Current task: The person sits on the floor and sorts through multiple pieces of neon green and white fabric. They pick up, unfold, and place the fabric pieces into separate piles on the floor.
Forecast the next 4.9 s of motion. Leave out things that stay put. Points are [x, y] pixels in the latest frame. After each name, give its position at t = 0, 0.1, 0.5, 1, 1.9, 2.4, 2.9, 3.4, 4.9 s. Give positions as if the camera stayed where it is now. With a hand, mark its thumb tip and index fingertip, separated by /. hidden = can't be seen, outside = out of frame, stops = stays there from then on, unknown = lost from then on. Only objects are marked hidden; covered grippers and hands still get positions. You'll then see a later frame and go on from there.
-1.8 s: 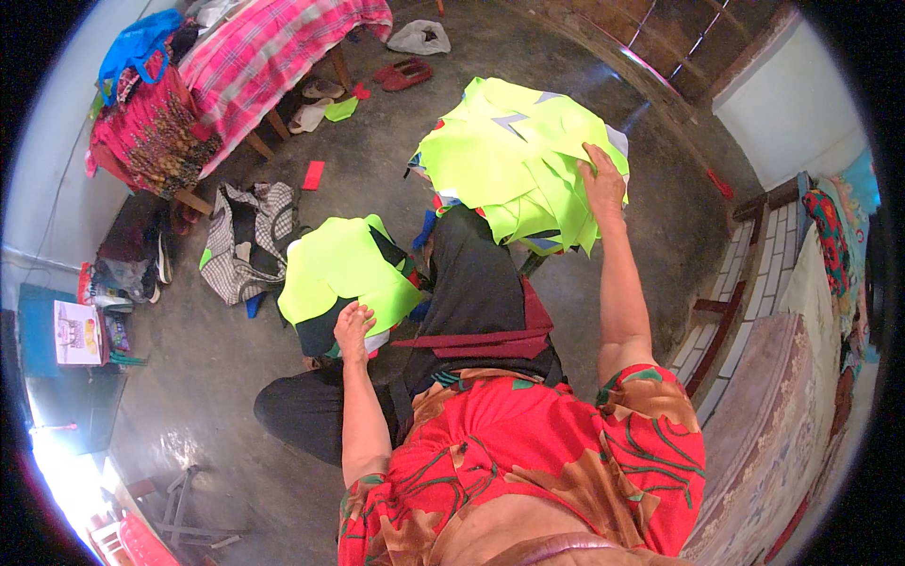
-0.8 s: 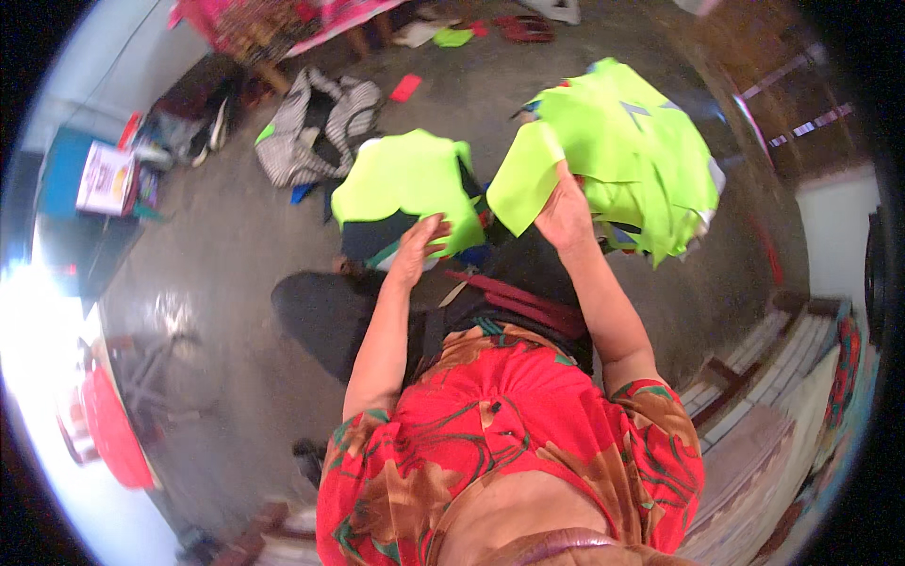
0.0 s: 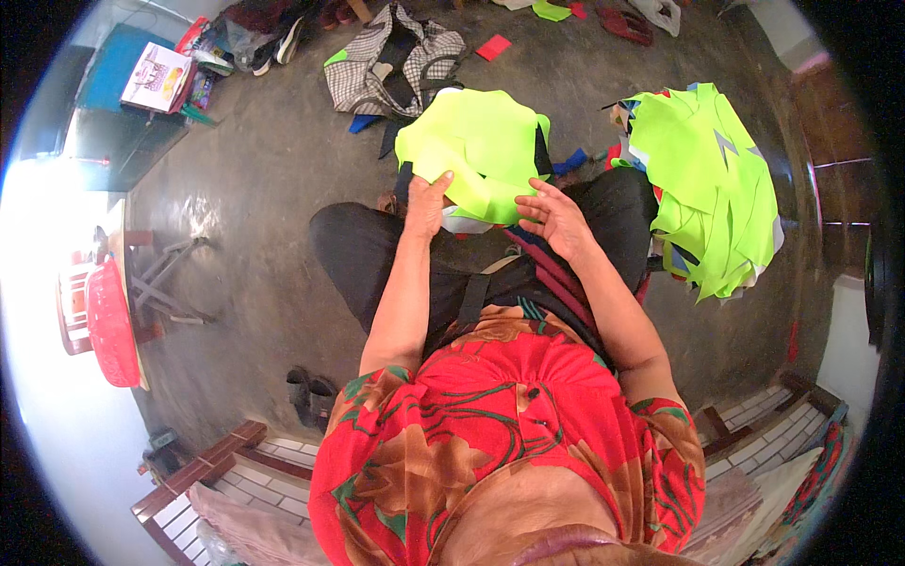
neon green fabric piece: [464, 184] [445, 175] [431, 168] [432, 160] stops
left hand: [452, 175]/[447, 158] [438, 173]/[431, 155] [430, 189]/[408, 172] [463, 190]/[456, 169] [472, 188]/[452, 164] [471, 187]/[450, 164] [478, 199]/[471, 175] [471, 201]/[463, 176] [472, 204]/[464, 177]
right hand: [541, 192]/[532, 183] [540, 193]/[530, 184] [542, 194]/[532, 183] [534, 198]/[525, 187] [532, 200]/[521, 196] [532, 199]/[520, 196] [528, 202]/[518, 198] [604, 189]/[600, 173] [745, 223]/[755, 224]

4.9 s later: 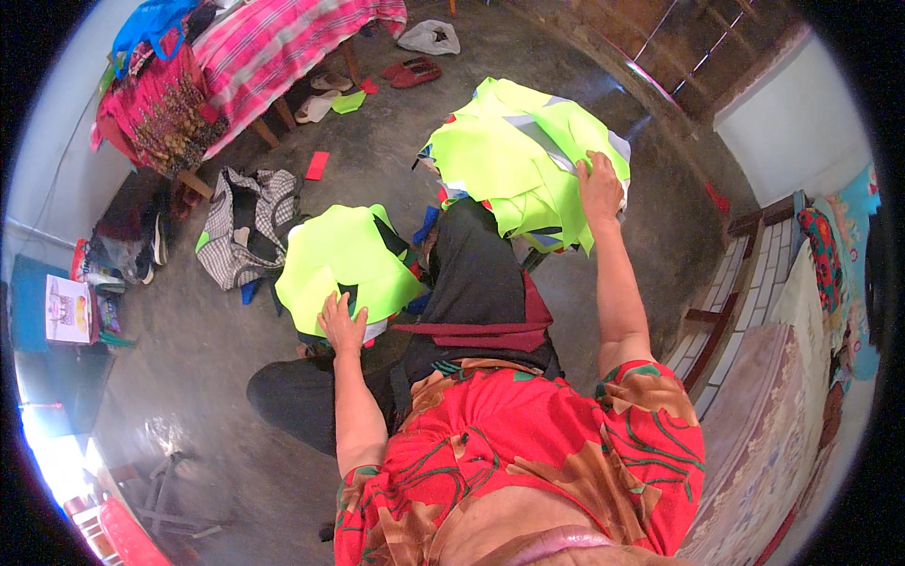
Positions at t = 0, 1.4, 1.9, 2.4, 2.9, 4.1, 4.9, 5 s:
neon green fabric piece: [577, 144] [376, 311] [374, 317] [359, 314] [301, 297] [328, 292] stops
left hand: [364, 312]/[346, 294] [376, 298]/[398, 299] [387, 297]/[398, 300] [381, 298]/[383, 299] [309, 289]/[308, 289] [348, 307]/[338, 299] [355, 317]/[351, 313] [355, 316]/[351, 313]
right hand: [582, 163]/[591, 156] [422, 289]/[411, 287] [416, 305]/[414, 299] [414, 305]/[414, 300] [408, 280]/[412, 276] [409, 281]/[411, 277] [472, 242]/[469, 216] [472, 250]/[468, 219]

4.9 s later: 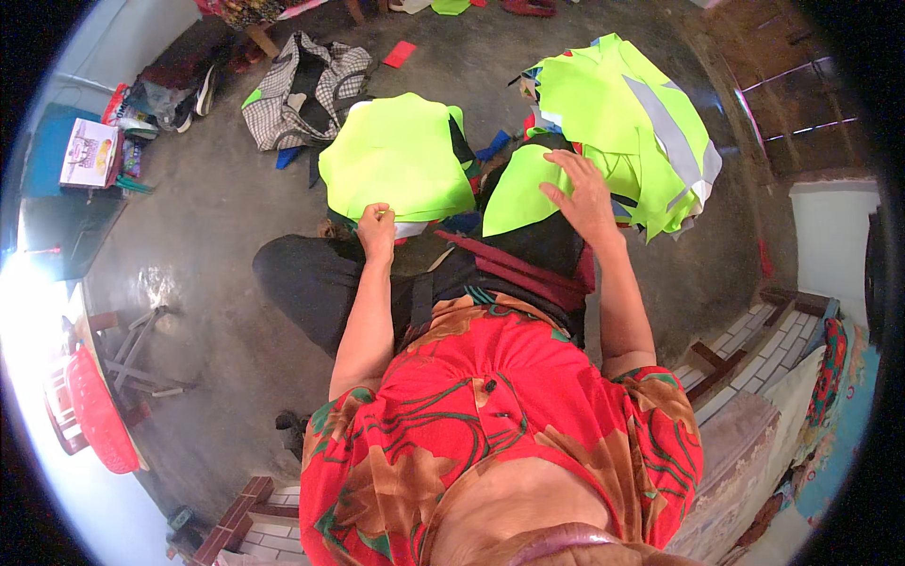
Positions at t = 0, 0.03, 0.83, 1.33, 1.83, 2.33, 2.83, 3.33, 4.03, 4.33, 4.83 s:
neon green fabric piece: [523, 191] [523, 191] [515, 189] [471, 215] [465, 182] [454, 110] [421, 148] stops
left hand: [392, 211]/[389, 206] [393, 210]/[390, 205] [423, 214]/[422, 212] [463, 229]/[462, 183] [446, 184]/[444, 172] [438, 121]/[431, 101] [430, 177]/[412, 157] [435, 210]/[431, 191] [429, 228]/[428, 215] stops
right hand: [550, 178]/[556, 151] [546, 186]/[555, 154] [549, 173]/[557, 164] [479, 220]/[481, 209] [519, 150]/[513, 145] [525, 141]/[516, 143] [518, 141]/[508, 143] [500, 148]/[493, 151] [657, 112]/[665, 104] [662, 118]/[671, 113] [679, 116]/[682, 118]

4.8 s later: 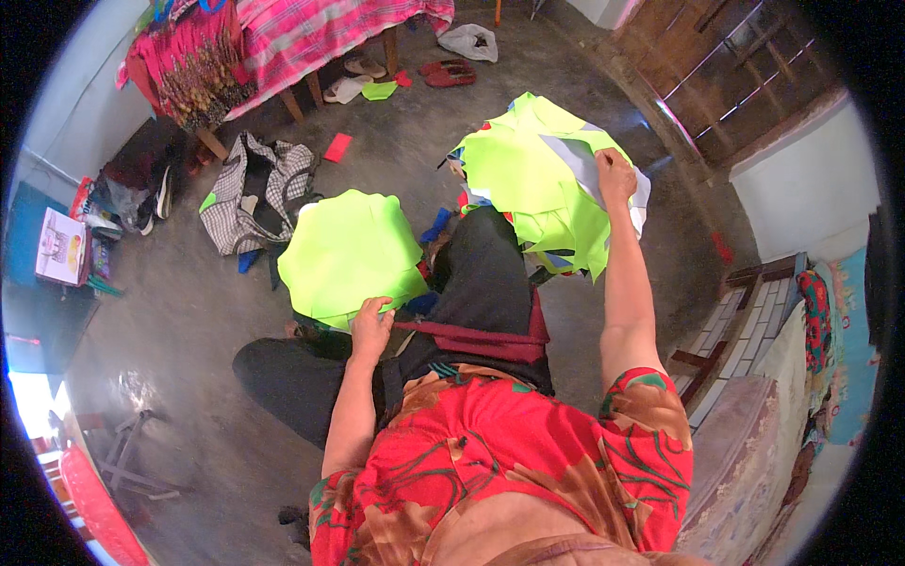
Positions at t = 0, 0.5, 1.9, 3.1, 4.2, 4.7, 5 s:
large neon green fabric piece: [594, 143] [495, 181] [330, 237] [334, 248] [344, 247] stops
left hand: [391, 313]/[387, 302] [401, 306]/[383, 286] [286, 252]/[267, 243] [296, 258]/[282, 262] [294, 253]/[280, 243] [439, 276]/[464, 273] [403, 259]/[471, 264]
right hand: [601, 154]/[604, 155] [502, 179]/[501, 181] [422, 232]/[417, 237] [403, 281]/[404, 284] [392, 296]/[390, 296] unknown

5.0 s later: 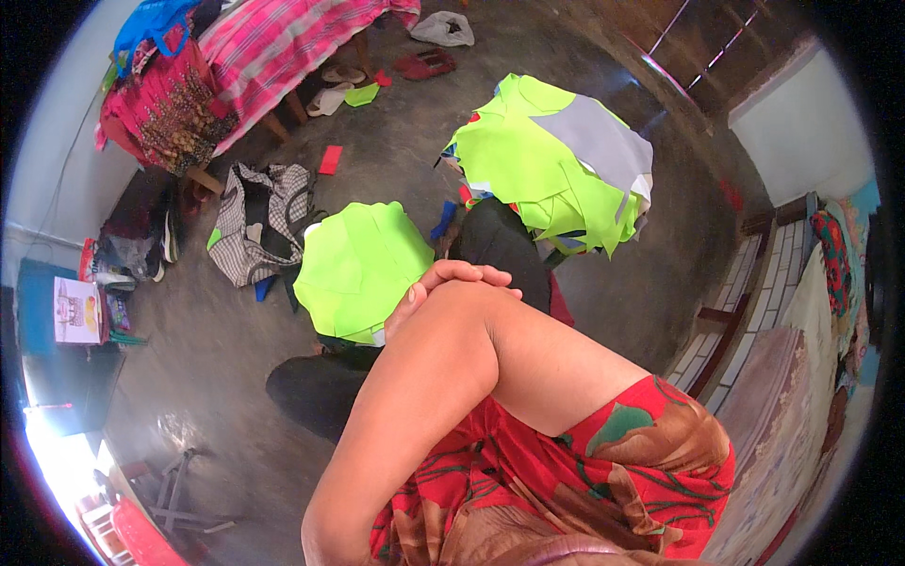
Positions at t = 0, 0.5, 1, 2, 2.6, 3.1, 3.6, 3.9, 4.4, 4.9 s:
left hand: [410, 281]/[481, 273] [391, 321]/[460, 300] [384, 306]/[467, 271] [366, 352]/[360, 342] [367, 350]/[360, 343] [368, 352]/[361, 342] [369, 351]/[360, 342] [370, 350]/[361, 345] [370, 350]/[362, 343] [372, 285]/[367, 279]

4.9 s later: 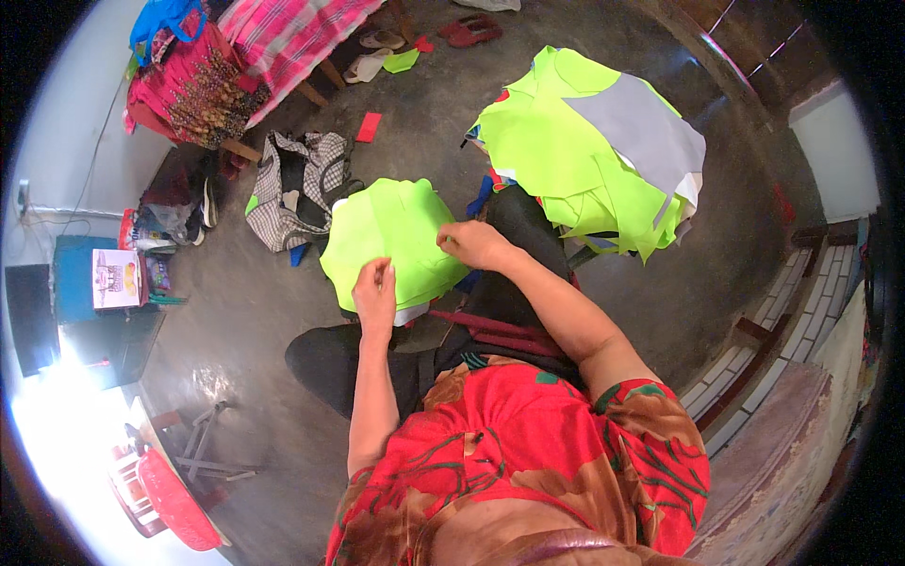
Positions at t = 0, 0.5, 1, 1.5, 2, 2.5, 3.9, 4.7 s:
neon green fabric piece: [537, 147] [542, 142] [531, 157] [334, 214] [373, 257] [373, 261] [378, 247] [378, 247]
left hand: [391, 269]/[387, 262] [526, 158]/[506, 148] [510, 155]/[502, 159] [326, 216]/[324, 203] [369, 286]/[360, 277] [351, 296]/[339, 287] [396, 291]/[382, 275] unknown
right hand: [445, 244]/[444, 243] [438, 257]/[438, 244] [442, 252]/[448, 244] [452, 257]/[453, 250] [454, 257]/[455, 251] [456, 256]/[457, 250] [563, 146]/[568, 114] [603, 126]/[604, 110]

